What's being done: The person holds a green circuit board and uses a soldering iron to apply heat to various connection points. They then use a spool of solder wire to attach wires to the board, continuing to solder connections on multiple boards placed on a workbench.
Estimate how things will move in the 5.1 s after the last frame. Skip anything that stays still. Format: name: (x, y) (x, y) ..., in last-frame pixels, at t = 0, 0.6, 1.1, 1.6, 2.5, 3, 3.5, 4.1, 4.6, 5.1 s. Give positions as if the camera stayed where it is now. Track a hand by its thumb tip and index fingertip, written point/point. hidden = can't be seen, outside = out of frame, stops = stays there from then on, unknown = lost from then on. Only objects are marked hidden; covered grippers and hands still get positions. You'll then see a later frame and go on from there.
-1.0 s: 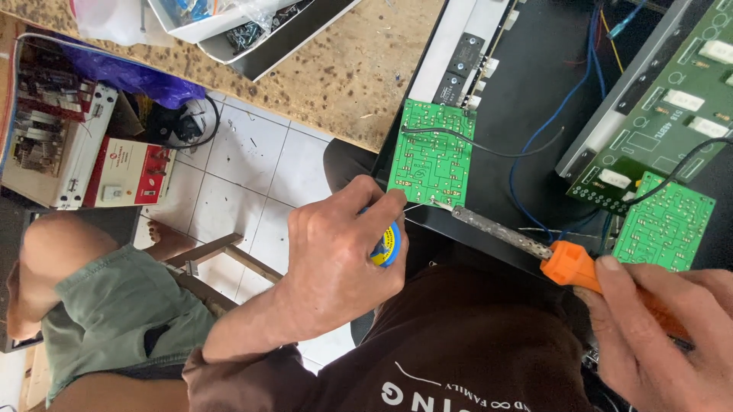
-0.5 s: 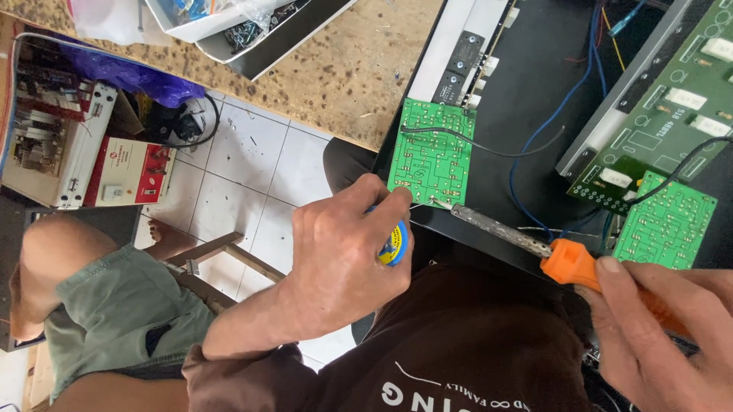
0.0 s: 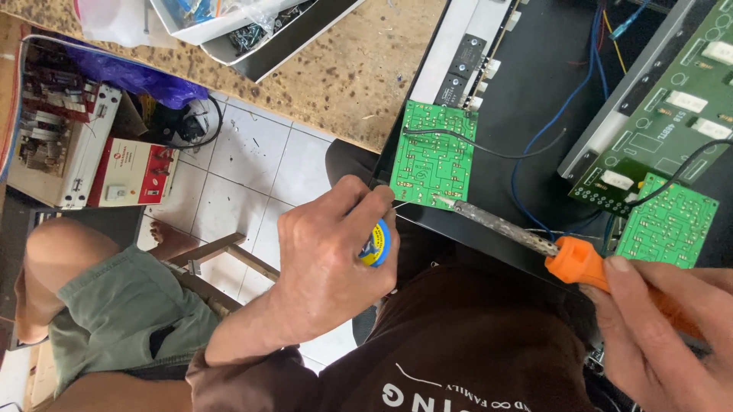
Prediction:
orange-handled soldering iron: (573, 260) (556, 256) (558, 258) (560, 259) (578, 256) (575, 265) (592, 304) (653, 227) (684, 187) (551, 230)
blue solder wire spool: (373, 241) (381, 241) (387, 239) (394, 238) (469, 328) (464, 348) (447, 357) (443, 362) (362, 333) (312, 284)
left hand: (385, 216)/(391, 206) (387, 219)/(391, 204) (390, 219)/(400, 198) (388, 227)/(401, 198) (501, 312)/(502, 279) (496, 349)/(489, 294) (473, 369)/(471, 316) (447, 366)/(484, 354) (397, 313)/(400, 303) (334, 249)/(344, 252)
right hand: (595, 291)/(609, 266) (581, 291)/(589, 256) (585, 297)/(589, 258) (583, 288)/(594, 259) (535, 306)/(535, 280) (530, 306)/(530, 293) (532, 320)/(535, 319) (555, 360)/(582, 379) (671, 210)/(660, 204) (565, 282)/(581, 226)

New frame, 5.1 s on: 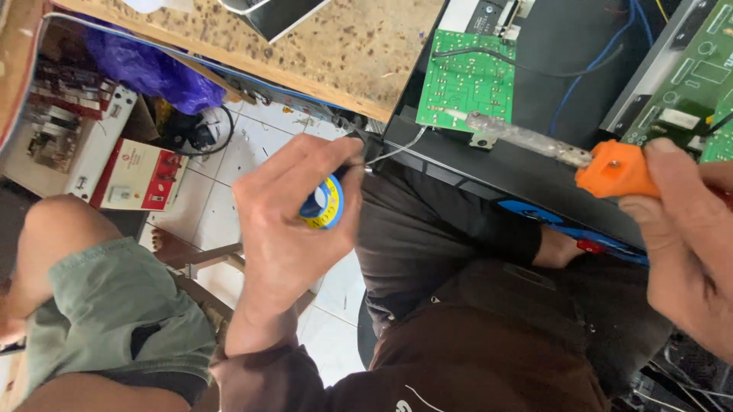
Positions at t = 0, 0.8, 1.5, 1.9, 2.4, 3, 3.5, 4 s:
orange-handled soldering iron: (609, 169) (586, 170) (581, 170) (582, 169) (581, 170) (580, 171) (586, 172) (701, 130)
blue solder wire spool: (322, 200) (314, 122) (333, 106) (344, 103) (363, 101) (362, 101) (374, 103) (275, 163)
left hand: (351, 160)/(364, 155) (354, 113)/(377, 109) (364, 103)/(389, 114) (373, 104)/(399, 108) (356, 115)/(404, 112) (350, 116)/(402, 109) (363, 119)/(408, 115) (343, 113)/(361, 98)
right hand: (629, 237)/(653, 153) (605, 221)/(625, 152) (601, 216)/(619, 155) (643, 203)/(623, 154) (648, 229)/(627, 172) (664, 216)/(638, 171) (691, 211)/(628, 182) outside

